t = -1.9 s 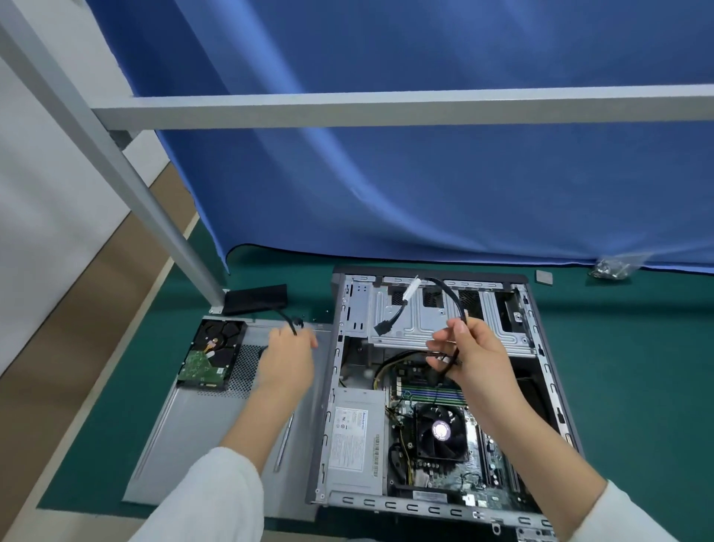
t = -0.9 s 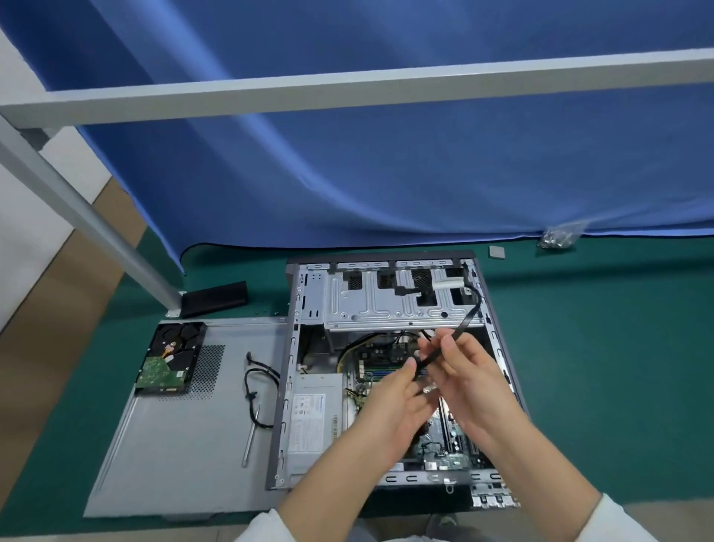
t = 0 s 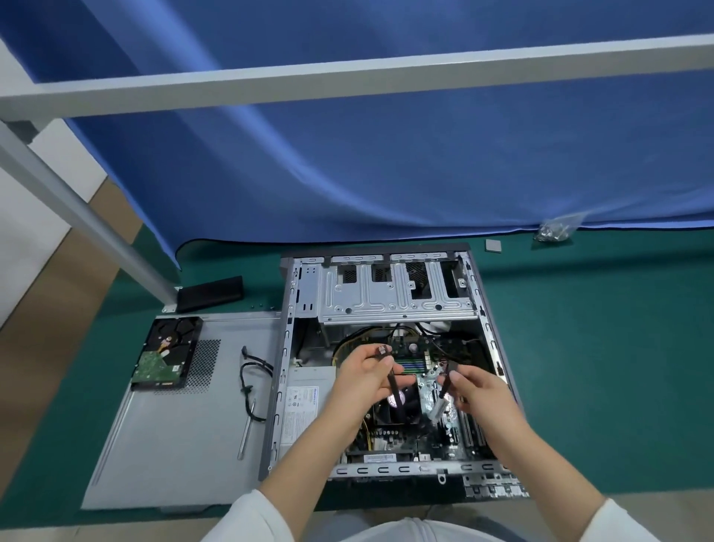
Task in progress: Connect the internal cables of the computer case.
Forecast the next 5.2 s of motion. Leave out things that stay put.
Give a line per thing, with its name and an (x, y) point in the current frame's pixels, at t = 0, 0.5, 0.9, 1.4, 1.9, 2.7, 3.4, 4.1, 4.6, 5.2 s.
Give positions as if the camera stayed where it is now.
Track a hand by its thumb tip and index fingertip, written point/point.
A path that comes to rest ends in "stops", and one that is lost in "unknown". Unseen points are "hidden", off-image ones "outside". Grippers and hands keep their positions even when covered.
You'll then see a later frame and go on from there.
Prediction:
black SATA cable with white label: (402, 411) (418, 416) (431, 394) (433, 392) (434, 388) (430, 394) (436, 385) stops
left hand: (390, 358)/(390, 348) (381, 370)/(380, 369) (389, 365)/(384, 363) (384, 363)/(378, 363) (380, 359)/(374, 360) (384, 364)/(379, 366) stops
right hand: (449, 374)/(439, 372) (450, 383)/(448, 385) (460, 368)/(459, 368) (454, 365)/(457, 372) (456, 366)/(460, 373) (459, 375)/(452, 378) (453, 355)/(455, 358) (455, 364)/(457, 368) (452, 362)/(450, 368) (457, 358)/(461, 366)

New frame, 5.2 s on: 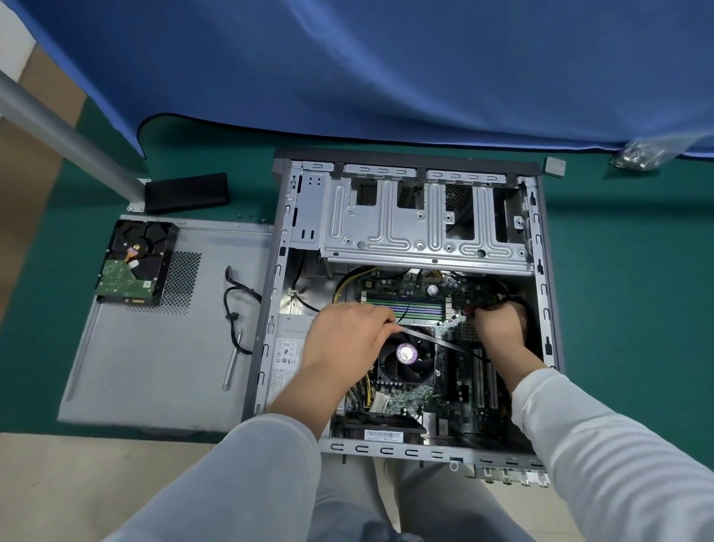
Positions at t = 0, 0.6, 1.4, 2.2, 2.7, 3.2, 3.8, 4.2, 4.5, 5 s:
black SATA cable with white label: (453, 346) (453, 344) (453, 345) hidden hidden (430, 315) (429, 322) (434, 320) (433, 322) (447, 333)
left hand: (400, 319)/(391, 316) (399, 319)/(389, 317) (406, 326)/(396, 305) (401, 314)/(385, 257) (397, 313)/(386, 258) (414, 323)/(406, 299) (408, 318)/(409, 306) (404, 314)/(398, 309) (405, 317)/(401, 307) (415, 324)/(407, 306)
right hand: (484, 310)/(485, 318) (479, 310)/(481, 313) (486, 327)/(481, 329) (472, 331)/(433, 284) (479, 315)/(473, 319) (427, 319)/(411, 309) (415, 324)/(409, 320) (414, 326)/(406, 306) (416, 327)/(413, 314) (425, 333)/(427, 320)

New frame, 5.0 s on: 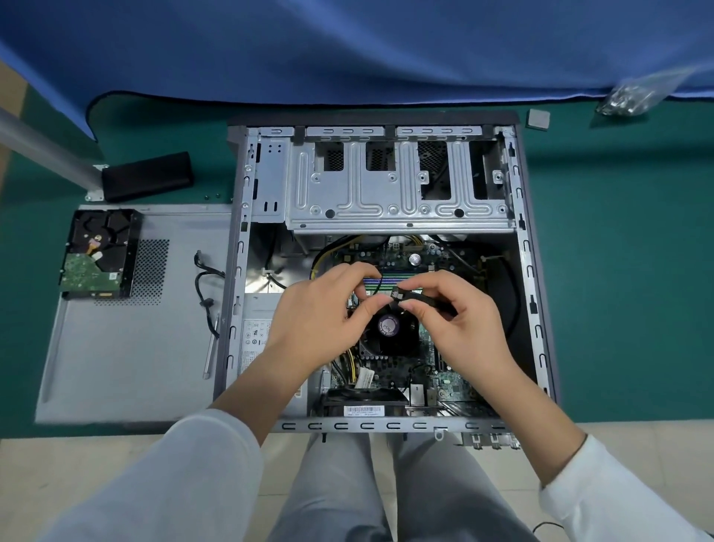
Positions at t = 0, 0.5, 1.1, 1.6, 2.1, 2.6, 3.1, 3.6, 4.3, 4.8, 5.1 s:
left hand: (387, 291)/(380, 273) (365, 279)/(363, 285) (370, 285)/(364, 301) (367, 288)/(361, 306) (364, 295)/(352, 315) (363, 297)/(352, 316) (361, 295)/(348, 315) stops
right hand: (400, 300)/(398, 285) (447, 283)/(423, 262) (458, 278)/(457, 284) (459, 278)/(452, 279) (453, 280)/(445, 275) (457, 278)/(451, 269) (454, 276)/(449, 271) (466, 277)/(461, 282) (460, 279)/(455, 283) stops

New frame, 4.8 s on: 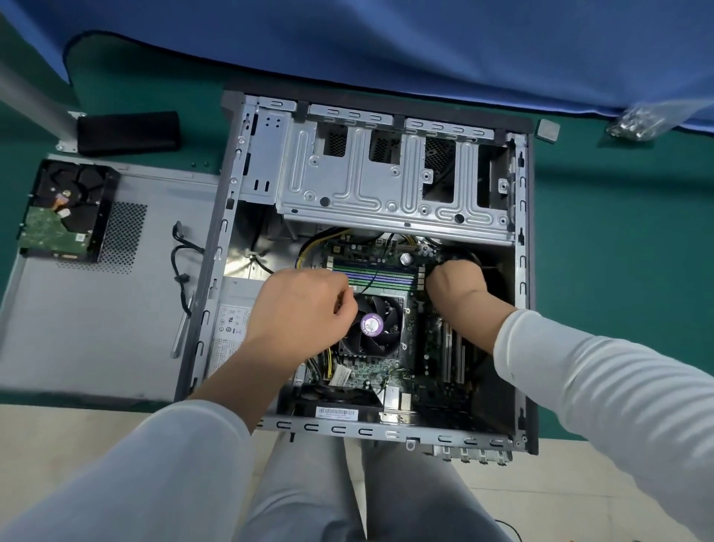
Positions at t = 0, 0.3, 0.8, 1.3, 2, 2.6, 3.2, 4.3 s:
left hand: (344, 289)/(331, 309) (344, 289)/(331, 309) (345, 287)/(332, 309) (346, 289)/(333, 311) (343, 290)/(333, 308) (349, 281)/(353, 284) (191, 326)/(170, 304) (185, 265)/(161, 224)
right hand: (450, 285)/(445, 289) (450, 284)/(443, 287) (450, 280)/(436, 283) (449, 278)/(439, 285) (443, 280)/(435, 288) (427, 277)/(421, 273) (200, 252)/(214, 215) (193, 281)/(177, 240)

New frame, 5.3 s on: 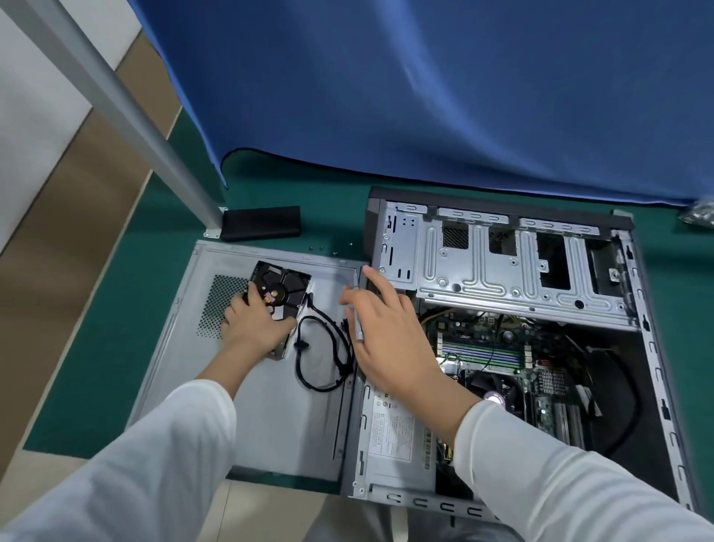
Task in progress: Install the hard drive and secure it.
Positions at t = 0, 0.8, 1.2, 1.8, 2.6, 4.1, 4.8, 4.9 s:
silver screwdriver: hidden (369, 313) (495, 346) outside (596, 396) (576, 402) (637, 409) (667, 357)
hard drive: (276, 302) (270, 304) (428, 296) (589, 349) (512, 377) (563, 346) (564, 332) (561, 270)
left hand: (292, 317)/(246, 283) (290, 304)/(229, 270) (464, 302)/(371, 241) (559, 353)/(560, 362) (512, 397)/(507, 402) (573, 351)/(528, 330) (545, 352)/(507, 315) (542, 347)/(523, 290)
right hand: (357, 323)/(344, 302) (353, 312)/(344, 302) (472, 339)/(486, 325) (708, 414)/(688, 384) (550, 438)/(553, 396) (533, 455)/(541, 416) (611, 406)/(613, 381) (622, 374)/(634, 351)

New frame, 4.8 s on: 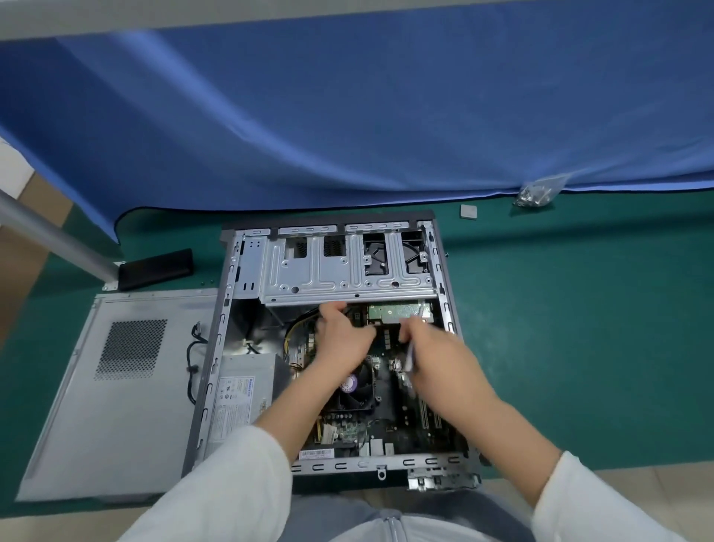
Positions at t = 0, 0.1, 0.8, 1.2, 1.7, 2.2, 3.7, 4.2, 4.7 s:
silver screwdriver: (409, 354) (432, 310) (365, 282) (328, 267) (280, 246) (279, 245) (407, 274) (407, 275) (424, 264)
hard drive: (399, 311) (380, 260) stops
left hand: (370, 329)/(344, 305) (361, 324)/(335, 281) (374, 304)/(367, 262) (248, 284)/(260, 272) (187, 283)/(190, 275) (204, 280)/(210, 274) (345, 262)/(353, 264) (345, 262)/(352, 249) (345, 248)/(352, 243)
right hand: (412, 360)/(401, 338) (422, 333)/(420, 312) (428, 306)/(418, 292) (322, 270)/(325, 262) (266, 259)/(270, 242) (267, 259)/(268, 242) (399, 290)/(392, 269) (396, 285)/(391, 268) (403, 256)/(390, 241)

